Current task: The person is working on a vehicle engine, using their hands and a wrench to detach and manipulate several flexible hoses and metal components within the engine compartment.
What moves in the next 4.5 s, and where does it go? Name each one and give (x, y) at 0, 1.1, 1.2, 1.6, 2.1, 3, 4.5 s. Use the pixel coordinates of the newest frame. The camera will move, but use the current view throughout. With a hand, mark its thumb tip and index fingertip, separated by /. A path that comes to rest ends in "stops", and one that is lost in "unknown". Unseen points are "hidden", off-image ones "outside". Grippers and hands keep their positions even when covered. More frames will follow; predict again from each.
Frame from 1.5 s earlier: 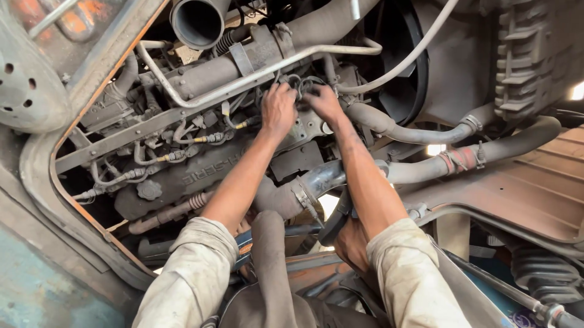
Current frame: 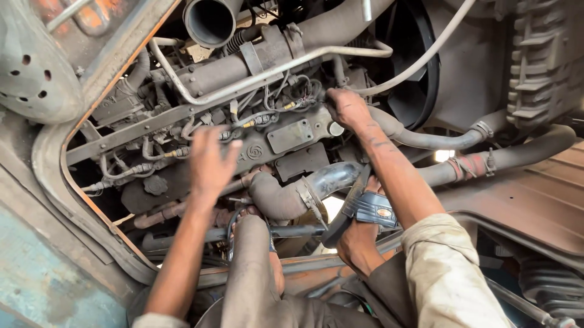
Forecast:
thin flexible wire: hidden hidden (313, 106) (314, 104) (303, 108) (304, 129) (302, 132)
left hand: (240, 144)/(227, 128) (311, 116)/(315, 96) (306, 109)/(308, 92) (299, 103)/(295, 102) (298, 125)/(290, 127) (302, 150)/(300, 148) (302, 159)/(294, 153)
right hand: (327, 106)/(330, 94) (322, 110)/(324, 103) (321, 111)/(325, 103) (321, 106)/(324, 92) (337, 84)/(348, 71) (313, 115)/(321, 119) (311, 104)/(308, 99)

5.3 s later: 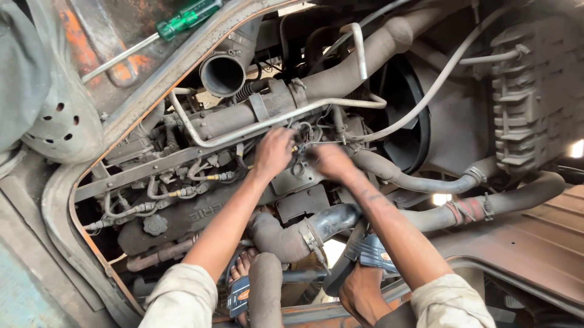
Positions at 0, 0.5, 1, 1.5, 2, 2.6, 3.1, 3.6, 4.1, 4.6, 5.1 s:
thin flexible wire: (310, 146) (308, 147) (311, 146) (310, 146) (309, 146) (304, 155) (307, 147) (299, 154) (302, 162) (305, 162) (267, 173)
left hand: (291, 142)/(295, 133) (299, 149)/(299, 145) (301, 146)/(303, 144) (298, 144)/(299, 138) (299, 140)/(303, 139) (295, 149)/(302, 140) (298, 145)/(301, 140) (291, 154)/(288, 148) (300, 174)/(293, 155) (299, 169)/(291, 154) (285, 160)/(297, 157)
right hand: (310, 158)/(307, 153) (313, 146)/(315, 138) (313, 142)/(318, 135) (313, 144)/(315, 134) (311, 141)/(314, 134) (305, 156)/(309, 150) (309, 144)/(311, 137) (306, 158)/(306, 149) (310, 156)/(315, 157) (307, 175)/(317, 174) (262, 230)/(261, 216)

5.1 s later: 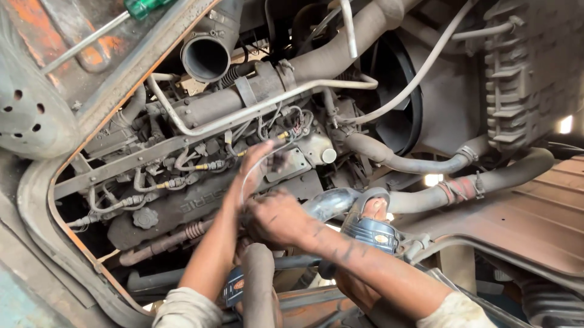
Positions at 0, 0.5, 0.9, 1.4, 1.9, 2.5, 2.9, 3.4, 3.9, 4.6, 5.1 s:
thin flexible wire: (255, 164) (294, 144) (291, 146) (300, 155) (296, 162) (296, 169) (295, 171) (299, 168) (295, 167) (294, 168) (282, 157)
left hand: (274, 149)/(286, 146) (302, 178)/(295, 172) (291, 186)/(283, 171) (248, 185)/(236, 167) (235, 216)/(228, 200) (205, 239)/(196, 229) (209, 239)/(202, 230) (213, 237)/(205, 228) (216, 235)/(209, 225) (213, 233)/(206, 224) (218, 215)/(212, 205)
right hand: (253, 223)/(252, 209) (296, 136)/(297, 131) (293, 138)/(297, 137) (306, 137)/(314, 134) (291, 139)/(297, 139) (290, 148)/(299, 140) (296, 145)/(303, 145) (302, 150)/(303, 145) (326, 126)/(332, 130) (293, 147)/(295, 131) (274, 175)/(282, 176)

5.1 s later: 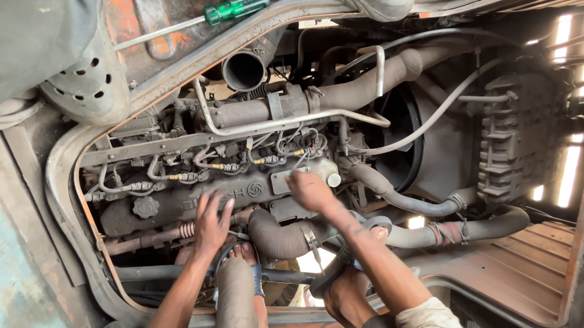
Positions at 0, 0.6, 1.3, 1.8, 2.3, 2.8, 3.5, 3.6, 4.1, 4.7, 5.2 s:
thin flexible wire: (300, 161) (312, 165) (315, 154) (311, 147) (311, 151) (312, 141) (311, 148) (311, 149) (310, 153) (307, 141) (311, 159)
left hand: (231, 202)/(226, 193) (305, 159)/(301, 147) (306, 154)/(307, 137) (292, 133)/(294, 134) (303, 145)/(306, 147) (307, 138)/(310, 132) (271, 176)/(264, 163) (268, 178)/(263, 167) (305, 147)/(310, 142) (305, 143)/(302, 136) (303, 137)/(300, 133)
right hand: (290, 176)/(296, 179) (287, 195)/(298, 196) (314, 154)/(321, 145) (311, 150)/(313, 150) (307, 161)/(313, 162) (308, 146)/(312, 146) (304, 153)/(309, 162) (302, 157)/(306, 162) (308, 155)/(316, 153) (312, 133)/(317, 140) (306, 152)/(309, 153)

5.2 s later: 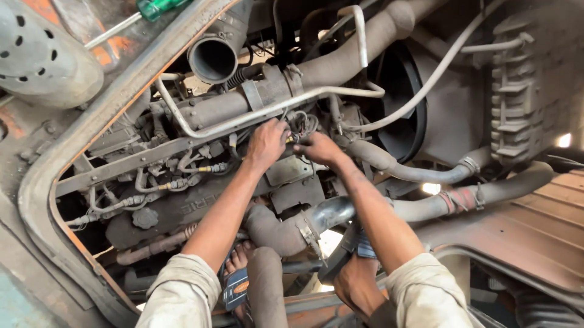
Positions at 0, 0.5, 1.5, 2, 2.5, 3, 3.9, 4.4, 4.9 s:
small metal wrench: hidden hidden (304, 153) (303, 155) (296, 160) (291, 176) (344, 152) (365, 112) (384, 112)
left hand: (288, 136)/(285, 133) (291, 149)/(288, 145) (274, 183)/(266, 175) (274, 186)/(265, 176) (273, 191)/(268, 175) (290, 204)/(294, 200) (269, 208)/(276, 196) (94, 97)/(97, 65) (102, 123)/(102, 99)
right hand: (296, 149)/(300, 150) (310, 139)/(313, 140) (302, 146)/(307, 148) (302, 152)/(309, 159) (296, 171)/(299, 160) (299, 226)/(293, 216) (364, 176)/(347, 148) (367, 135)/(359, 109) (380, 125)/(378, 108)

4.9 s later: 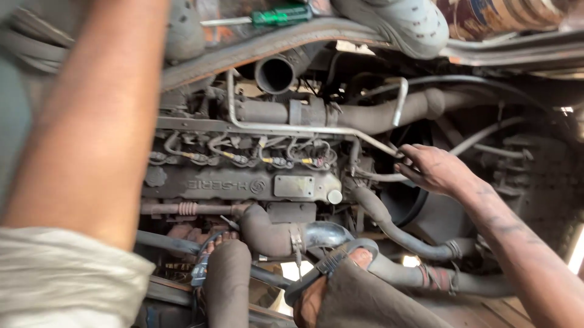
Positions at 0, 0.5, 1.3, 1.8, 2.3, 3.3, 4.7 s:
small metal wrench: (403, 160) (362, 174) (372, 178) (373, 176) (374, 178) (327, 159) (330, 161)
left hand: (238, 59)/(243, 46) (274, 163)/(276, 152) (326, 172)/(330, 159) (325, 164)/(328, 160) (324, 167)/(321, 163) (310, 182)/(309, 158) (309, 182)/(308, 158)
right hand: (397, 169)/(400, 156) (360, 178)/(363, 170) (369, 180)/(376, 180) (370, 180)/(376, 178) (371, 181)/(375, 178) (323, 160)/(331, 156) (329, 161)/(328, 157)

